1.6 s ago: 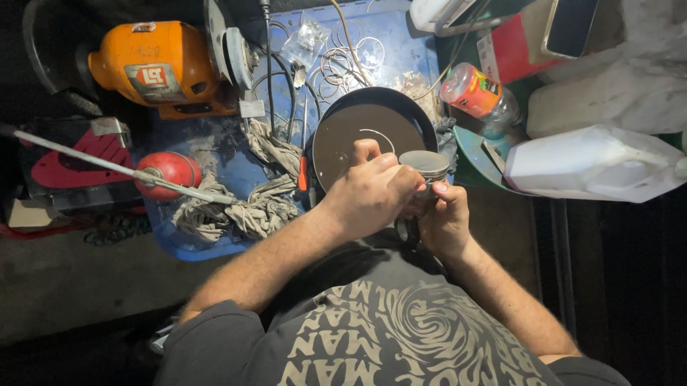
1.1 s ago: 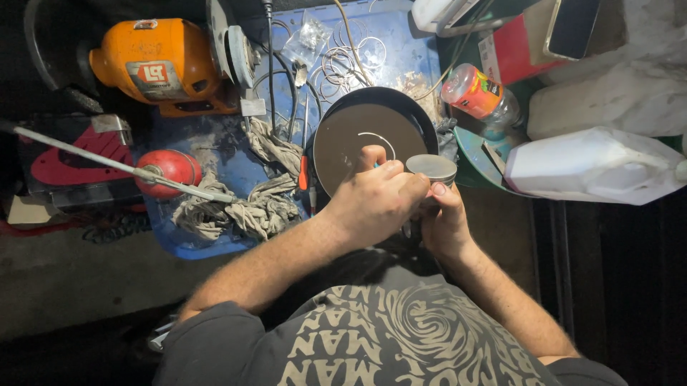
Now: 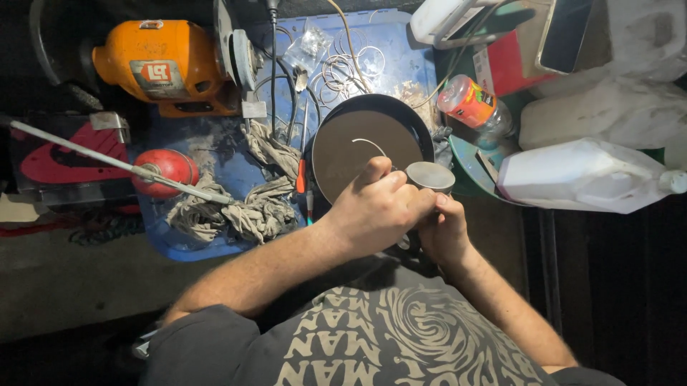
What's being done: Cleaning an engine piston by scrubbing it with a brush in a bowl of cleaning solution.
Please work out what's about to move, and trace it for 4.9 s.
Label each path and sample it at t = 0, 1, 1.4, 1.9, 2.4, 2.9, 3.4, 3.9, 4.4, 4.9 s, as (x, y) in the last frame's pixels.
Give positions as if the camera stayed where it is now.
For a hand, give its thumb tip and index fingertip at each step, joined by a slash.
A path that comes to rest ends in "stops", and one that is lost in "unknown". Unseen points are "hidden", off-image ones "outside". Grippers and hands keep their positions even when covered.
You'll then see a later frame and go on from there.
metal piston with connecting rod: (429, 183) (460, 199) (441, 193) (443, 193) (438, 188) (439, 181) (448, 185) (449, 192) (454, 198) (464, 205)
thin curved piston ring piece: (379, 149) (345, 143) (363, 125) (351, 125) (362, 144) (405, 135) (411, 144) (417, 152) (428, 154) (414, 149)
left hand: (424, 196)/(421, 202) (369, 184)/(361, 186) (372, 170)/(365, 177) (357, 156)/(355, 162) (380, 164)/(372, 165) (433, 179)/(430, 180) (442, 188)/(439, 189) (440, 202)/(436, 201) (429, 210)/(424, 210) (420, 200)/(412, 201)
right hand: (442, 195)/(419, 178) (468, 204)/(436, 181) (473, 183)/(423, 171) (472, 187)/(423, 178) (467, 186)/(420, 177) (458, 181)/(421, 180) (451, 193)/(425, 192) (454, 201)/(431, 210) (447, 202)/(426, 223) (440, 206)/(442, 221)

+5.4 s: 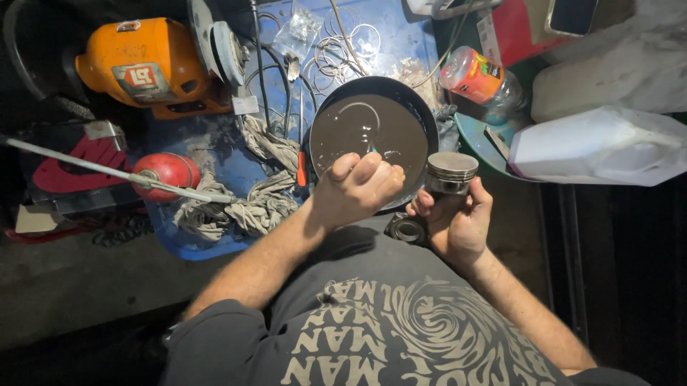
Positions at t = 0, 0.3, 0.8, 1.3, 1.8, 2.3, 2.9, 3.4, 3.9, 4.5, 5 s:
metal piston with connecting rod: (448, 180) (443, 179) (444, 178) (439, 173) (439, 172) (439, 173) (431, 171) (435, 163) (433, 159) (436, 167) (447, 175)
thin curved piston ring piece: (374, 113) (344, 108) (347, 111) (350, 114) (353, 118) (371, 117) (401, 115) (397, 127) (400, 125) (408, 133) (395, 121)
left hand: (400, 175)/(393, 175) (360, 148)/(360, 153) (350, 153)/(351, 153) (356, 161)/(352, 158) (375, 164)/(373, 158) (373, 159)/(377, 154) (395, 137)/(399, 140) (429, 167)/(426, 162) (425, 168)/(428, 167) (431, 180)/(421, 179) (420, 180)/(413, 180)
right hand: (477, 181)/(432, 161) (471, 183)/(437, 156) (472, 182)/(435, 156) (466, 174)/(429, 165) (464, 178)/(429, 158) (467, 174)/(429, 158) (454, 173)/(419, 161) (438, 178)/(425, 163) (440, 174)/(425, 169) (438, 178)/(423, 161) (436, 182)/(433, 185)

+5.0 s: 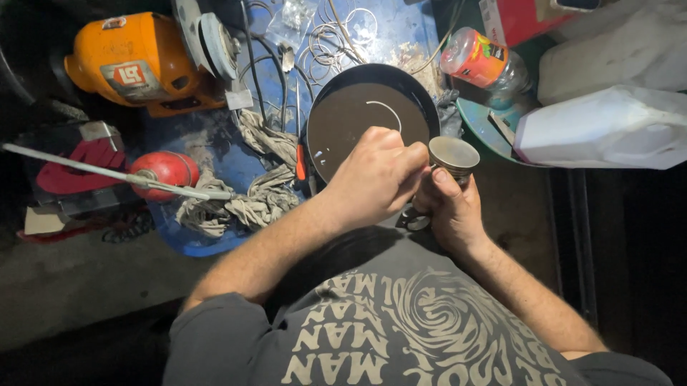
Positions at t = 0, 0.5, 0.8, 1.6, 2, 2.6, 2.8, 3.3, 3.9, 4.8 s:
metal piston with connecting rod: (450, 165) (447, 170) (443, 171) (443, 168) (447, 175) (450, 183) (452, 184) (444, 180) (432, 167) (438, 182)
thin curved piston ring piece: (393, 112) (402, 106) (411, 107) (413, 115) (412, 125) (411, 131) (404, 128) (394, 128) (377, 132) (393, 140)
left hand: (421, 172)/(413, 172) (419, 173)/(416, 175) (420, 179)/(411, 180) (433, 186)/(431, 183) (440, 197)/(438, 192) (431, 206)/(432, 203) (428, 202)/(426, 198) (422, 194)/(417, 196) (418, 188)/(415, 194) (425, 205)/(417, 198)
right hand: (438, 173)/(435, 175) (438, 191)/(422, 179) (441, 198)/(422, 174) (447, 184)/(421, 160) (454, 201)/(429, 176) (443, 203)/(424, 185) (439, 200)/(421, 187) (436, 194)/(418, 181) (438, 185)/(415, 153) (436, 202)/(415, 167)

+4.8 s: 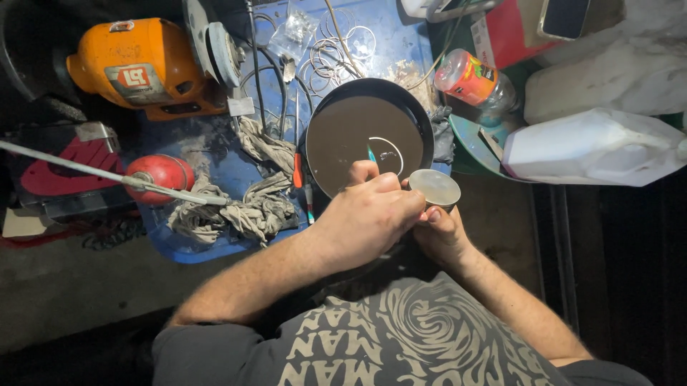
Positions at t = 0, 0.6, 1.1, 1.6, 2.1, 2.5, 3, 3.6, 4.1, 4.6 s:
metal piston with connecting rod: (434, 192) (424, 186) (429, 187) (433, 189) (426, 195) (443, 207) (419, 182) (440, 172) (431, 173) (431, 171)
thin curved piston ring piece: (395, 149) (377, 141) (385, 144) (394, 142) (391, 144) (319, 107) (342, 108) (334, 108) (326, 118) (337, 120)
left hand: (425, 212)/(417, 206) (413, 199)/(405, 201) (416, 204)/(410, 206) (414, 201)/(405, 204) (408, 214)/(399, 211) (356, 165)/(343, 168) (370, 175)/(371, 177) (353, 141)/(353, 147) (353, 161)/(346, 158) (358, 159)/(350, 157)
right hand: (432, 211)/(412, 178) (433, 197)/(405, 176) (428, 204)/(403, 172) (428, 211)/(403, 178) (431, 219)/(400, 189) (449, 230)/(419, 187) (432, 194)/(395, 159) (463, 170)/(423, 159) (456, 170)/(420, 167) (464, 164)/(416, 164)

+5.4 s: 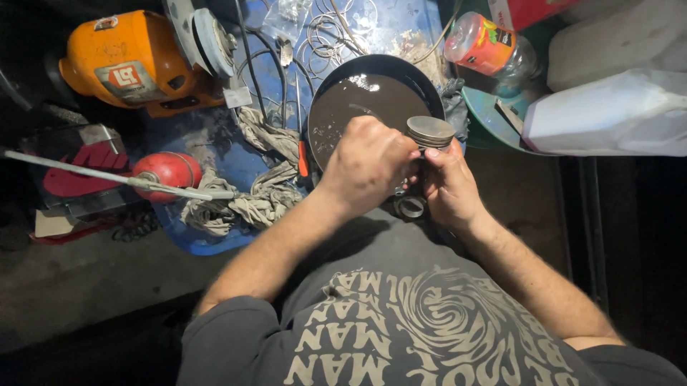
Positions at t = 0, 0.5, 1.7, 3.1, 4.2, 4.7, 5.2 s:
metal piston with connecting rod: (428, 143) (428, 141) (435, 156) (436, 162) (429, 171) (432, 169) (436, 170)
thin curved piston ring piece: (368, 110) (384, 107) (397, 113) (393, 112) (386, 124) (374, 124) (384, 125)
left hand: (416, 154)/(410, 152) (428, 159)/(415, 156) (433, 182)/(433, 179) (431, 188)/(421, 182) (427, 198)/(415, 197) (418, 193)/(407, 195) (417, 193)/(409, 193)
right hand: (430, 151)/(422, 141) (437, 156)/(432, 152) (450, 174)/(432, 140) (435, 182)/(427, 147) (430, 188)/(418, 162) (432, 185)/(426, 154) (432, 186)/(427, 164)

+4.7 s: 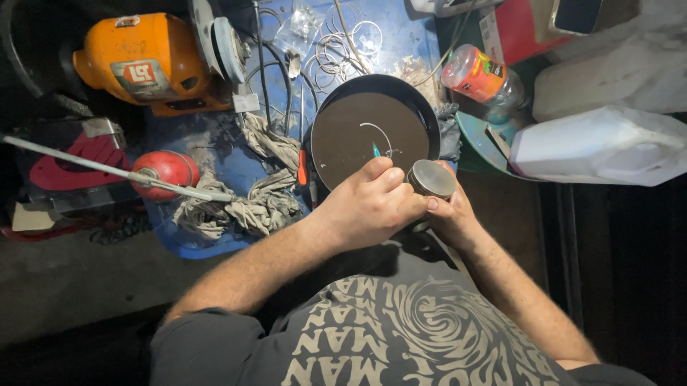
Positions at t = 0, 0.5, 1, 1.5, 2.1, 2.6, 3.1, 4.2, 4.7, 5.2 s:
metal piston with connecting rod: (430, 183) (433, 185) (436, 186) (457, 191) (460, 190) (463, 189) (442, 183) (438, 170) (445, 180) (447, 181)
thin curved piston ring piece: (384, 134) (392, 136) (385, 134) (359, 119) (337, 118) (328, 122) (337, 122) (405, 123) (410, 128) (408, 128)
left hand: (421, 200)/(411, 203) (420, 201)/(411, 202) (419, 201)/(407, 204) (383, 189)/(391, 192) (359, 144)/(359, 149) (356, 148)/(362, 145) (368, 150)/(360, 152) (438, 182)/(430, 175) (440, 196)/(433, 187) (433, 189)/(431, 184)
right hand: (430, 198)/(425, 169) (429, 199)/(424, 179) (423, 198)/(425, 172) (455, 200)/(452, 167) (462, 192)/(456, 171) (464, 189)/(453, 175) (457, 174)/(432, 171) (442, 181)/(420, 159) (445, 189)/(428, 174) (449, 190)/(428, 172)

